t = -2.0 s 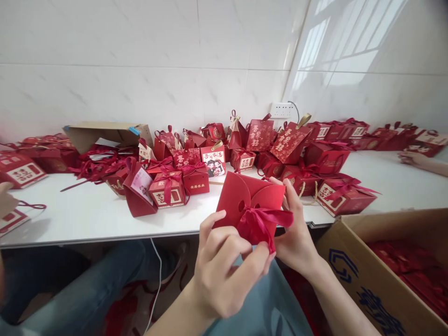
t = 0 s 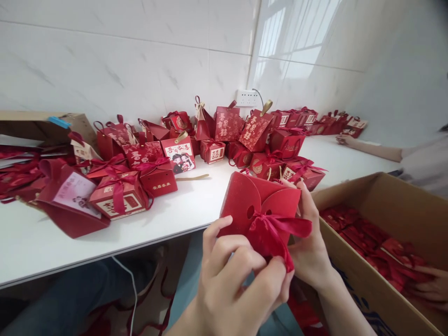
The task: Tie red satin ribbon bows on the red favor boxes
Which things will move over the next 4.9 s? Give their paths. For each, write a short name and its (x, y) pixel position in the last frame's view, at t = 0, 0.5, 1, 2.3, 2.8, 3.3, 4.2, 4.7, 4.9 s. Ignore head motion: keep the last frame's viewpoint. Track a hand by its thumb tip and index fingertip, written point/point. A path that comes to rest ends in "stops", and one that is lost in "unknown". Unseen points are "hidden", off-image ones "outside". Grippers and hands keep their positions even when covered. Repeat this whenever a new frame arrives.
red favor box with petal flaps and bow: (260, 216) (269, 215) (267, 218) (322, 242) (328, 244) (388, 229) (436, 249) (427, 245) (424, 249)
left hand: (273, 257)/(283, 265) (283, 253)/(291, 261) (284, 260)/(293, 268) (350, 303)/(372, 322) (354, 312)/(383, 335) (285, 216)/(284, 221) (320, 256)/(328, 246) outside outside
right hand: (257, 238)/(304, 183) (265, 237)/(312, 186) (264, 241)/(314, 189) (308, 264)/(401, 219) (316, 266)/(409, 223) (386, 270)/outside outside/(423, 242) outside/(416, 239) outside/(419, 243)

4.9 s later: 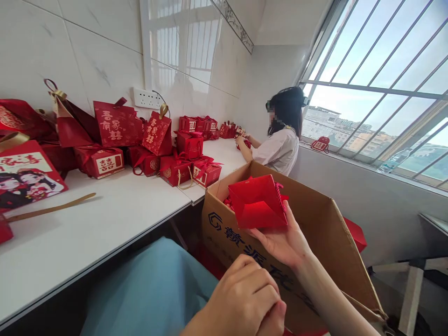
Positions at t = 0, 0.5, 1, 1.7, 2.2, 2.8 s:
red favor box with petal flaps and bow: (258, 203) (273, 199) (259, 219) (265, 225) (290, 203) (290, 208)
left hand: (275, 294)/(277, 306) (213, 297)/(218, 296) (236, 212)/(233, 203) (268, 256)/(277, 259) (211, 251)/(213, 252) (209, 261)/(209, 257)
right hand: (278, 198)/(255, 201) (271, 220)/(285, 189) (263, 235)/(274, 205) (271, 240)/(283, 210) (303, 200)/(277, 203) (291, 218)/(297, 200)

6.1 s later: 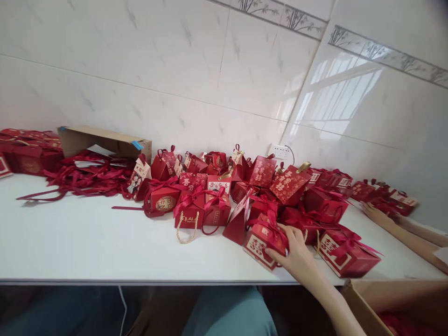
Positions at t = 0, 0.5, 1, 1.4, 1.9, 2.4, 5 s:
red box with cream double-happiness panel: (266, 243) (190, 254) (160, 223) stops
triangular red bag with pink picture: (238, 223) (238, 223) (238, 223) (237, 215) (244, 253) (244, 266) outside
right hand: (270, 246)/(276, 225) (198, 279)/(202, 235) (183, 262)/(191, 225) (243, 228)/(243, 217) (263, 255)/(254, 251) (281, 237)/(270, 230) (423, 240)/outside

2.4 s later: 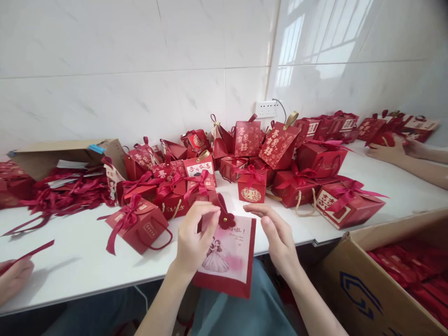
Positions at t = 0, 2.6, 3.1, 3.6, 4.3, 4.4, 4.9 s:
triangular red bag with pink picture: (225, 252) outside (423, 168) (368, 175) stops
small red box with red cord handle: (200, 190) (200, 190) (200, 190) (200, 190) (212, 183) (224, 162) (249, 155)
left hand: (215, 213)/(218, 212) (223, 233)/(224, 224) (222, 241)/(228, 237) (222, 240)/(227, 238) stops
right hand: (257, 216)/(246, 210) (441, 185)/outside unknown

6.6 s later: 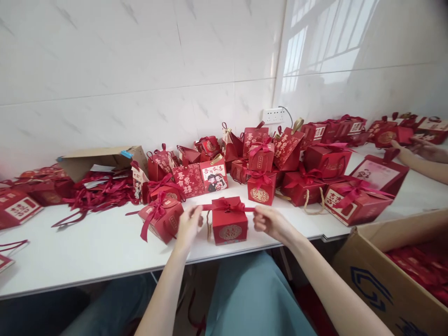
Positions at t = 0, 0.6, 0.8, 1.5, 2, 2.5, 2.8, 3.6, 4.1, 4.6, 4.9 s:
red box with gold emblem and gold handles: (229, 220) (233, 226) (232, 226) (231, 233) (233, 236) (233, 234) (232, 233) (231, 238) stops
left hand: (198, 207)/(196, 213) (147, 202)/(143, 209) (164, 172)/(165, 177) (174, 179)/(172, 169) (223, 227)/(212, 230) (217, 228)/(206, 238) (216, 226)/(206, 237) (209, 231)/(211, 230) (220, 217)/(221, 223) (223, 205)/(220, 206) (224, 209)/(221, 212)
right hand: (259, 207)/(270, 220) (297, 174)/(305, 186) (260, 146)/(255, 157) (289, 151)/(298, 184) (239, 226)/(253, 225) (248, 225)/(257, 230) (251, 220)/(258, 226) (229, 217)/(223, 217) (226, 216)/(221, 217) (228, 223)/(228, 215) (226, 221)/(231, 214)

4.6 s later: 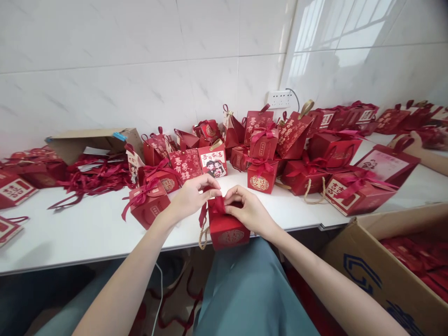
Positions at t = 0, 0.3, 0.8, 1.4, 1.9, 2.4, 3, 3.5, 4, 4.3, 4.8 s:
left hand: (221, 190)/(218, 192) (222, 195)/(219, 198) (217, 208)/(221, 213) (224, 210)/(225, 211) (224, 208)/(224, 213) (223, 203)/(224, 214) (222, 202)/(224, 211) (215, 199)/(219, 210) (212, 209)/(212, 216) (213, 217)/(213, 221) (216, 223)/(215, 226)
right hand: (225, 209)/(226, 201) (224, 207)/(229, 200) (227, 204)/(230, 202) (228, 204)/(230, 202) (227, 203)/(229, 204) (229, 202)/(228, 203) (232, 208)/(230, 210) (235, 205)/(234, 210) (239, 204)/(248, 214) (232, 211)/(245, 219) (239, 213)/(248, 218)

